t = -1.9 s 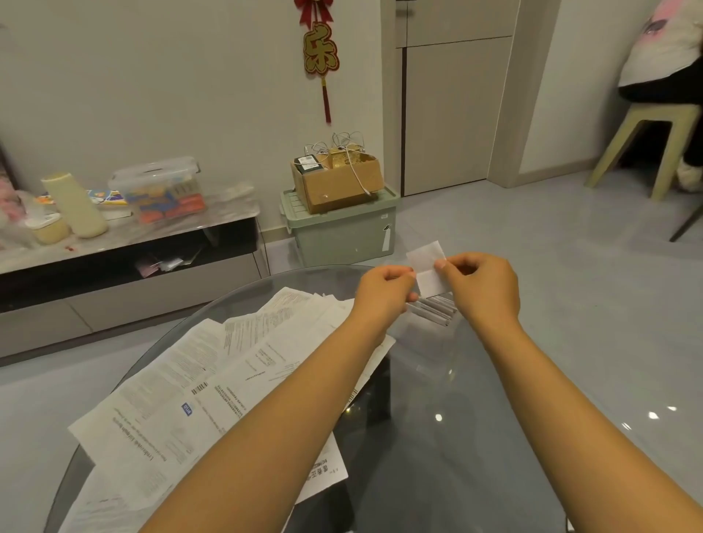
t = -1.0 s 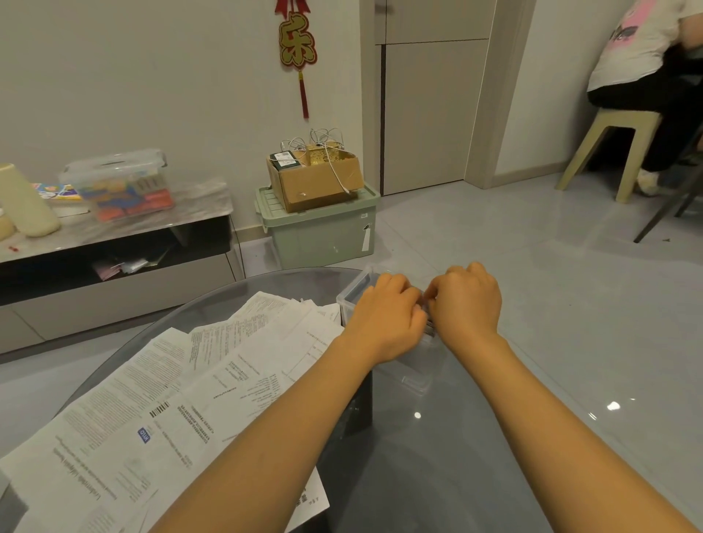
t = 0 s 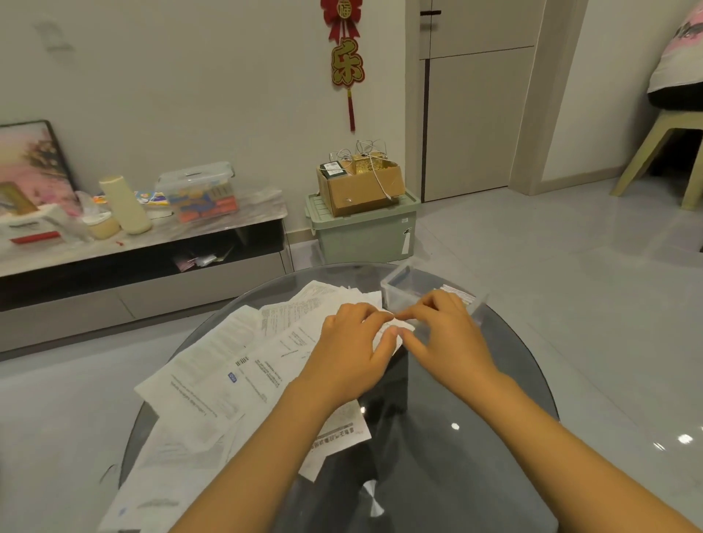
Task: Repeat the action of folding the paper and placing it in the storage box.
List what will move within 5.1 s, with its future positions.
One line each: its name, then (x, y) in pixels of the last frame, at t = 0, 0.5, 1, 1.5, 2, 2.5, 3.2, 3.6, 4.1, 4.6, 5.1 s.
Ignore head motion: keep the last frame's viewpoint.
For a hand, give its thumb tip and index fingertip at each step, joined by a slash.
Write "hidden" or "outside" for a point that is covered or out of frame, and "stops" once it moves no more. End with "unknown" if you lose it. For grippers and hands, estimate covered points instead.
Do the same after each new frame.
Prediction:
narrow printed paper slip: (343, 426) (316, 402) (312, 389) (341, 408) (347, 410) (345, 403) (344, 404) (355, 421) (344, 401) (332, 405) (339, 400)
left hand: (396, 322)/(399, 311) (337, 458)/(334, 400) (339, 439)/(343, 406) (336, 406)/(329, 401) (336, 414)/(339, 374) (342, 414)/(345, 412) (333, 410)/(321, 375) (354, 429)/(358, 396) (344, 401)/(334, 408) (335, 412)/(321, 377) (334, 389)/(328, 371)
right hand: (395, 323)/(394, 308) (347, 436)/(340, 401) (345, 434)/(349, 436) (345, 392)/(348, 365) (359, 416)/(350, 387) (356, 434)/(358, 408) (362, 415)/(378, 403) (368, 418)/(378, 435) (357, 398)/(341, 388) (351, 410)/(336, 393) (344, 395)/(350, 391)

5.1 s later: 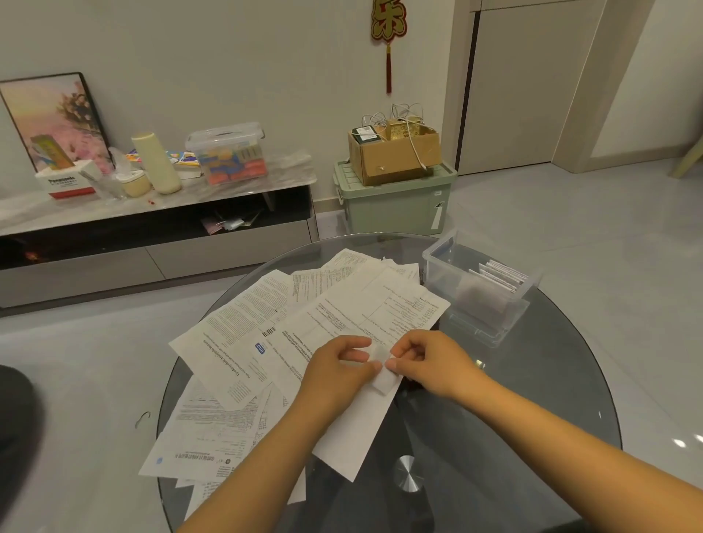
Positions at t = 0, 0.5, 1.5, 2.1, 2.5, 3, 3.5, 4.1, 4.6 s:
narrow printed paper slip: (381, 367) (422, 296) (519, 235) hidden hidden hidden hidden hidden hidden
blank white paper slip: (354, 433) (354, 433) (354, 433) (354, 433) (354, 433) (354, 433) (371, 416) stops
left hand: (376, 356)/(370, 337) (407, 287)/(403, 274) (514, 267)/(508, 268) (509, 270)/(512, 256) (511, 270)/(517, 264) (454, 287)/(462, 263) (382, 407)/(358, 347) (372, 418)/(376, 364) (371, 401)/(367, 361)
right hand: (385, 363)/(391, 359) (426, 315)/(427, 301) (536, 235)/(533, 235) (526, 256)/(526, 257) (529, 255)/(524, 260) (473, 285)/(468, 266) (397, 381)/(390, 348) (394, 369)/(380, 354) (388, 387)/(384, 368)

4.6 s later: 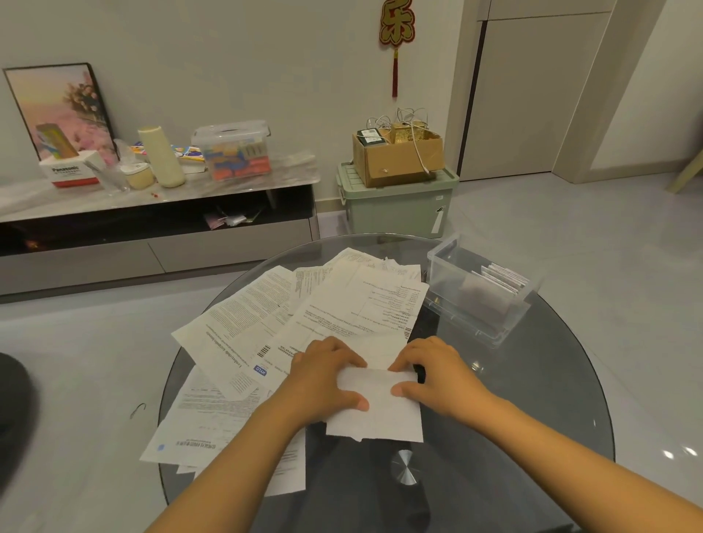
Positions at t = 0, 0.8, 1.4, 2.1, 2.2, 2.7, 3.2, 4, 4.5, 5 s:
blank white paper slip: (377, 404) (382, 373) (382, 379) (373, 363) (366, 368) (368, 386) (407, 326) (509, 245) (522, 250) (514, 268)
left hand: (371, 397)/(368, 358) (364, 366)/(365, 367) (362, 371)/(362, 361) (379, 363)/(374, 355) (371, 369)/(362, 344) (357, 365)/(354, 345) (386, 308)/(390, 309) (482, 240)/(484, 229) (514, 272)/(509, 273) (505, 268)/(509, 262)
right hand: (388, 384)/(385, 366) (402, 365)/(405, 360) (403, 368)/(401, 362) (396, 346)/(383, 334) (394, 360)/(381, 347) (373, 392)/(370, 372) (406, 320)/(404, 325) (517, 248)/(511, 250) (530, 253)/(526, 254) (534, 263)/(526, 262)

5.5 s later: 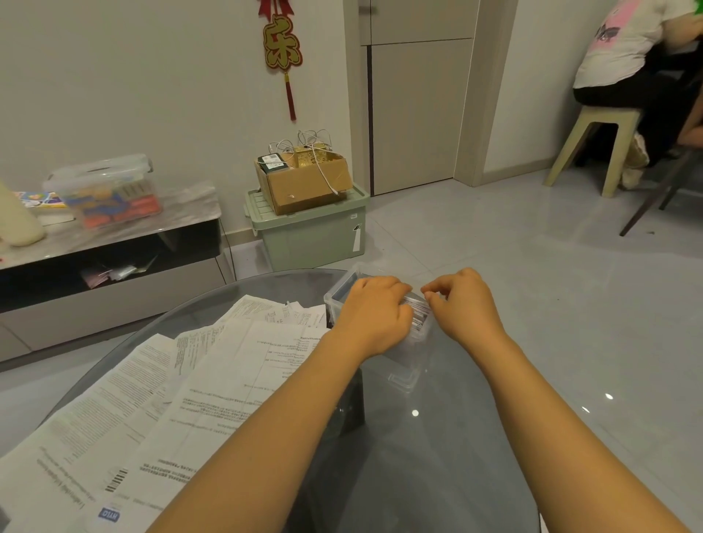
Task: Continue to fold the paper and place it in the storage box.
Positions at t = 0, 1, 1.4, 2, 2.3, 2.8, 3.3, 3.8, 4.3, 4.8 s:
printed letter with blue logo: (220, 404) (225, 423) (224, 437) (227, 431) (224, 426) (270, 472) (275, 488) (269, 497) (262, 469) (267, 462)
left hand: (405, 300)/(412, 285) (264, 495)/(271, 436) outside/(283, 443) outside/(284, 453) (253, 524)/(252, 490) (216, 500)/(226, 477) (211, 523)/(196, 420) outside/(281, 464) outside/(277, 488) (228, 465)/(226, 457)
right hand: (430, 288)/(424, 288) (299, 460)/(292, 441) outside/(264, 470) outside/(266, 501) (275, 473)/(293, 472) (302, 384)/(314, 394) (316, 474)/(294, 384) outside/(278, 484) (307, 491)/(306, 490) (317, 425)/(313, 391)

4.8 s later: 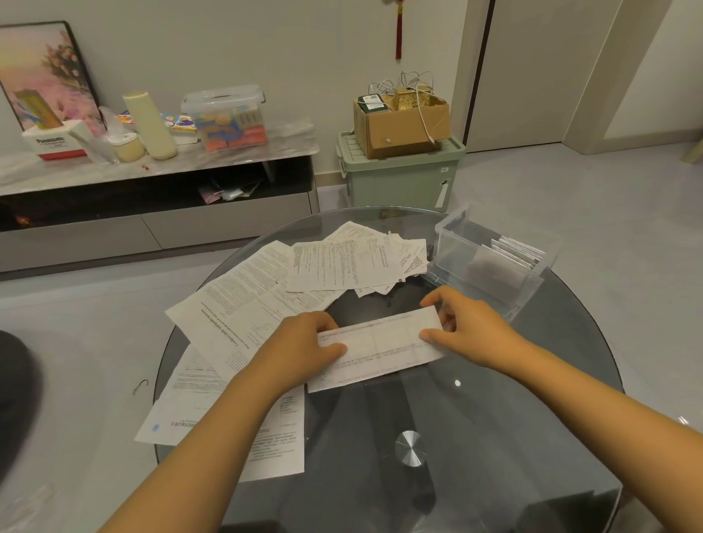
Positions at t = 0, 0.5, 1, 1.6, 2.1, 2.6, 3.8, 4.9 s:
printed letter with blue logo: (376, 348) (386, 360) (391, 354) (387, 339) (378, 336) (378, 338) (373, 351) (411, 287)
left hand: (345, 343)/(344, 336) (356, 335)/(350, 311) (411, 407)/(406, 350) (383, 335)/(370, 359) (378, 350)/(364, 284) (394, 367)/(383, 330) (365, 352)/(358, 326) (399, 292)/(407, 283)
right hand: (418, 331)/(417, 304) (435, 359)/(426, 324) (432, 359)/(413, 355) (419, 305)/(407, 289) (399, 350)/(392, 310) (396, 358)/(387, 352) (378, 359)/(374, 342) (426, 282)/(412, 277)

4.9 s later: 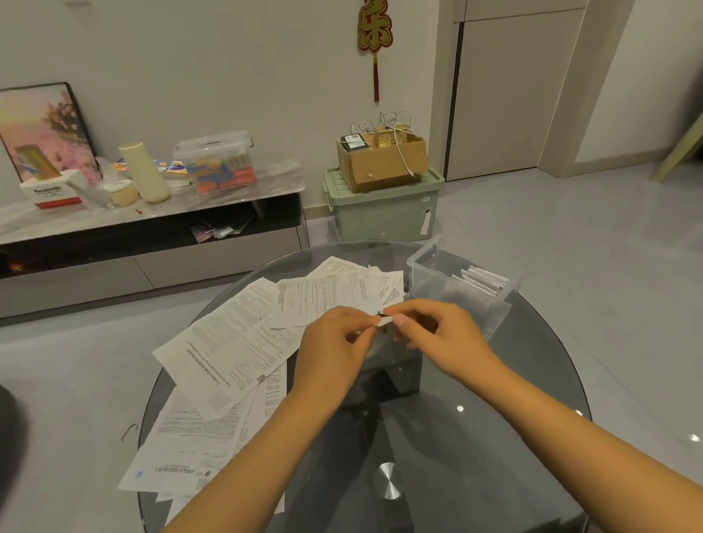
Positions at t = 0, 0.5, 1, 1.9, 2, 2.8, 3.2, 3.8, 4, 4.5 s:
printed letter with blue logo: (382, 321) (463, 253) (500, 243) (492, 275) hidden hidden hidden hidden hidden hidden
large dense-text leaflet: (227, 346) (227, 346) (227, 346) (227, 346) (227, 346) (227, 346) (227, 346) (272, 333) (298, 339) (311, 350)
printed sheet with blue dot: (185, 445) (185, 445) (185, 445) (185, 445) (185, 445) (185, 445) (156, 454) (226, 432) (334, 442) (340, 460)
white printed form: (269, 401) (269, 401) (269, 401) (269, 401) (269, 401) (269, 401) (257, 455) (317, 456) (384, 443) (365, 438)
left hand: (372, 326)/(379, 317) (453, 274)/(459, 256) (482, 269)/(491, 262) (481, 275)/(488, 269) (483, 275)/(487, 271) (353, 325)/(362, 304) (274, 403)/(245, 355) (334, 389)/(304, 351) (347, 391)/(326, 352) (335, 375)/(332, 384)
right hand: (395, 315)/(383, 311) (479, 253)/(481, 236) (516, 244)/(510, 240) (512, 268)/(505, 266) (511, 269)/(505, 267) (403, 317)/(399, 301) (357, 385)/(351, 357) (347, 419)/(337, 358) (359, 412)/(349, 353) (354, 381)/(358, 378)

